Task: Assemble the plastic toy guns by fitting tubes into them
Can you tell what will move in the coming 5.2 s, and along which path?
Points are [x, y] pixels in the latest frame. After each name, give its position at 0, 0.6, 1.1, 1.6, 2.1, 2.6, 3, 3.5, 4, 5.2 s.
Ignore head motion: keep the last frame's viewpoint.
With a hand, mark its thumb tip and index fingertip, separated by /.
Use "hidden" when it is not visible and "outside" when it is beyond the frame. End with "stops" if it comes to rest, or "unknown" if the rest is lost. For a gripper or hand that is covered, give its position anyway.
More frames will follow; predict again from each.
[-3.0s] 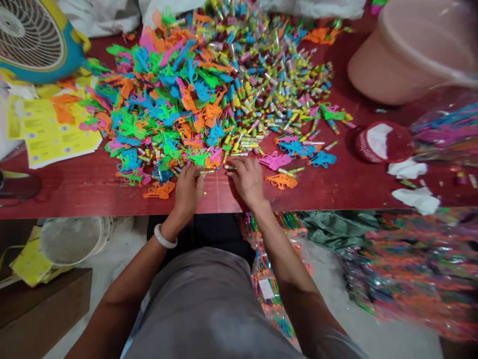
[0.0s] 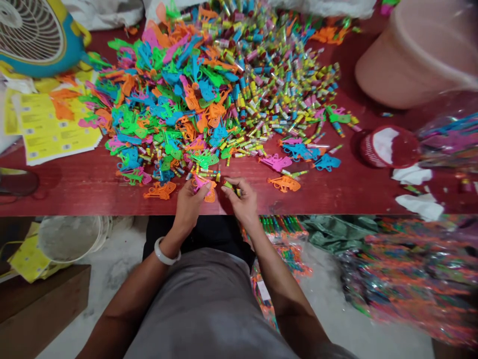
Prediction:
pink and orange toy gun: [205, 186] [211, 193] [283, 152] stops
green toy gun: [205, 159] [205, 159] [205, 159] [205, 159] [205, 159] [205, 159] [205, 159] [205, 159] [204, 161] [197, 192]
small yellow-green tubes: [232, 187] [227, 198] [231, 189] hidden hidden hidden hidden hidden hidden hidden
bunch of small colorful tubes: hidden hidden [201, 192] [203, 193] [203, 194] [212, 193] [213, 180] [207, 171] [231, 168] [222, 192]
left hand: [213, 183]/[211, 179] [216, 187]/[212, 189] [194, 167]/[190, 167] [199, 196]/[202, 194] [196, 198]/[204, 192] [194, 194]/[196, 189] [191, 165]/[191, 164] [201, 154]/[199, 167] [202, 162]/[200, 167] [206, 186]/[202, 186]
right hand: [221, 187]/[221, 183] [224, 195]/[220, 192] [232, 191]/[228, 186] [225, 207]/[212, 195] [209, 196]/[202, 190] [209, 193]/[206, 189] [212, 180]/[210, 177] [210, 178]/[208, 170] [218, 170]/[225, 170] [211, 194]/[218, 195]

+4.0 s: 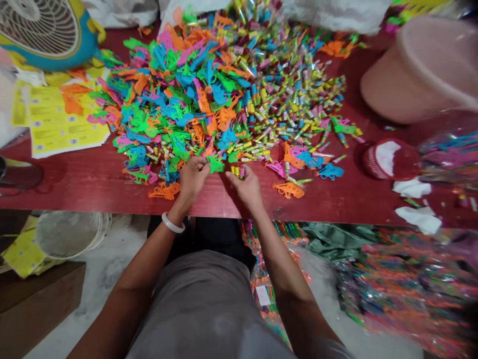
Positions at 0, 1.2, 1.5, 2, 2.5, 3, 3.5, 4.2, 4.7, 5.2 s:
green toy gun: [214, 163] [206, 193] [205, 193] [204, 194] [254, 170] stops
orange toy gun: [165, 190] [165, 190] [165, 190] [165, 190] [167, 191] [199, 190] [195, 197] [199, 199] [246, 171] [285, 165]
bunch of small colorful tubes: [238, 172] [229, 194] [227, 196] [222, 202] [277, 192] [225, 201] [223, 196] [221, 205] [273, 187] [262, 187]
left hand: [210, 163]/[208, 168] [214, 188]/[210, 188] [214, 186]/[209, 187] [212, 187]/[206, 189] [182, 193]/[168, 183] [187, 193]/[179, 188] [202, 193]/[199, 191] [207, 193]/[203, 196] [214, 179]/[209, 177] [198, 153]/[197, 159]
right hand: [225, 172]/[232, 173] [217, 196]/[224, 197] [217, 197]/[223, 198] [221, 204]/[217, 202] [257, 186]/[262, 182] [211, 197]/[208, 195] [213, 197]/[216, 193] [213, 204]/[216, 202] [258, 184]/[263, 183] [204, 168]/[208, 167]

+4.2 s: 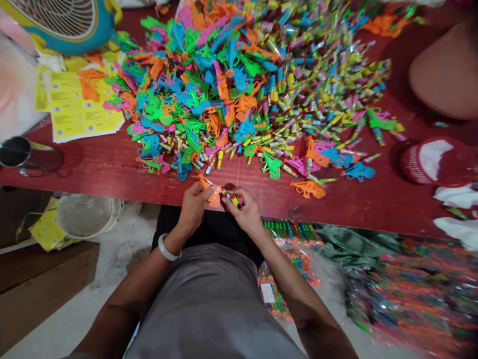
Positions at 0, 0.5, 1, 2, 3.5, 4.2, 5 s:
orange toy gun: [211, 191] [264, 165] [309, 162] stops
pink and orange toy gun: [221, 141] [221, 141] [221, 141] [224, 173] [211, 186] [310, 148] [310, 148]
blue toy gun: [181, 170] [181, 170] [181, 170] [181, 170] [181, 170] [188, 168] [206, 186]
bunch of small colorful tubes: [233, 199] [292, 184] [280, 183] [256, 180] [229, 195] [229, 187] [223, 186]
left hand: [220, 185]/[216, 189] [228, 171]/[222, 170] [213, 143]/[211, 150] [214, 165]/[211, 167] [220, 178]/[214, 178] [183, 165]/[172, 154] [214, 185]/[206, 175]
right hand: [225, 198]/[228, 196] [276, 180]/[281, 179] [217, 160]/[221, 159] [246, 173]/[249, 171] [219, 195]/[216, 188] [216, 181]/[217, 177] [207, 184]/[213, 182]

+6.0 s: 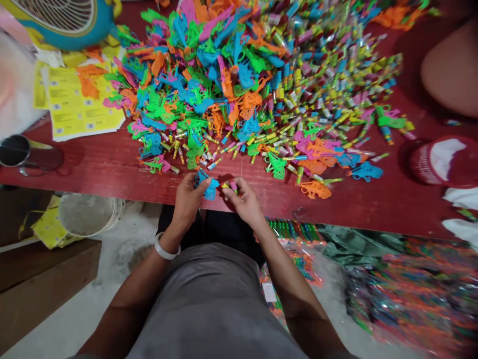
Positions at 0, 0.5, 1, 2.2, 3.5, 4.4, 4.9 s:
blue toy gun: [208, 185] [210, 186] [288, 142] stops
green and blue toy gun: [196, 143] [196, 143] [192, 139] [208, 187] [270, 154] stops
green and orange toy gun: [193, 160] [193, 160] [193, 160] [193, 160] [204, 171] [209, 186] [264, 171]
left hand: [214, 179]/[208, 178] [216, 181]/[210, 182] [197, 149]/[189, 143] [217, 181]/[214, 182] [216, 172]/[209, 172] [221, 182]/[218, 184] [188, 169]/[185, 164]

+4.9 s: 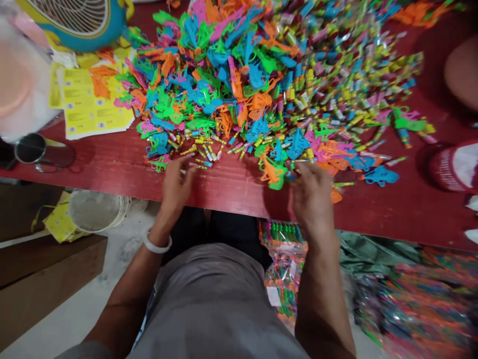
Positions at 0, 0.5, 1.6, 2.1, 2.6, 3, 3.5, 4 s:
green and orange toy gun: [272, 173] [282, 186] stops
pink and green toy gun: [158, 163] [182, 174] [220, 190] [221, 194] [282, 168] [278, 167] stops
left hand: [194, 169]/[191, 165] [189, 179]/[178, 166] [223, 185]/[222, 184] [221, 186]/[219, 189] [190, 166]/[191, 163] [177, 156]/[178, 142] [190, 141]/[193, 128] unknown
right hand: [286, 180]/[280, 165] [206, 168]/[200, 169] [231, 183]/[226, 178] [227, 189]/[223, 189] [278, 168]/[264, 157] [205, 175]/[206, 169] [232, 159]/[230, 155] [230, 145]/[225, 148]

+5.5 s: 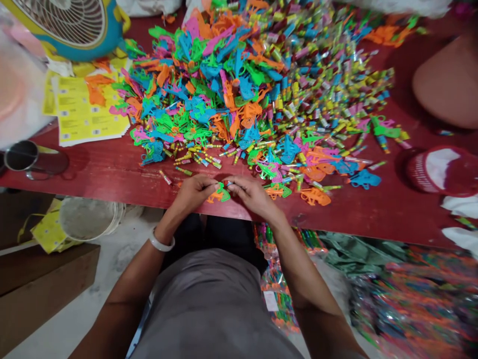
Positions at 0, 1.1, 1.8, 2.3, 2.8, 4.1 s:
orange toy gun: hidden hidden [194, 134] [192, 148] [192, 152] [194, 169]
blue toy gun: hidden hidden [217, 149] [217, 149] [218, 149] [233, 169]
left hand: [219, 186]/[223, 190] [234, 149]/[234, 134] [199, 145]/[203, 137] [197, 160]/[200, 153] [197, 165]/[204, 162] [185, 164]/[186, 176]

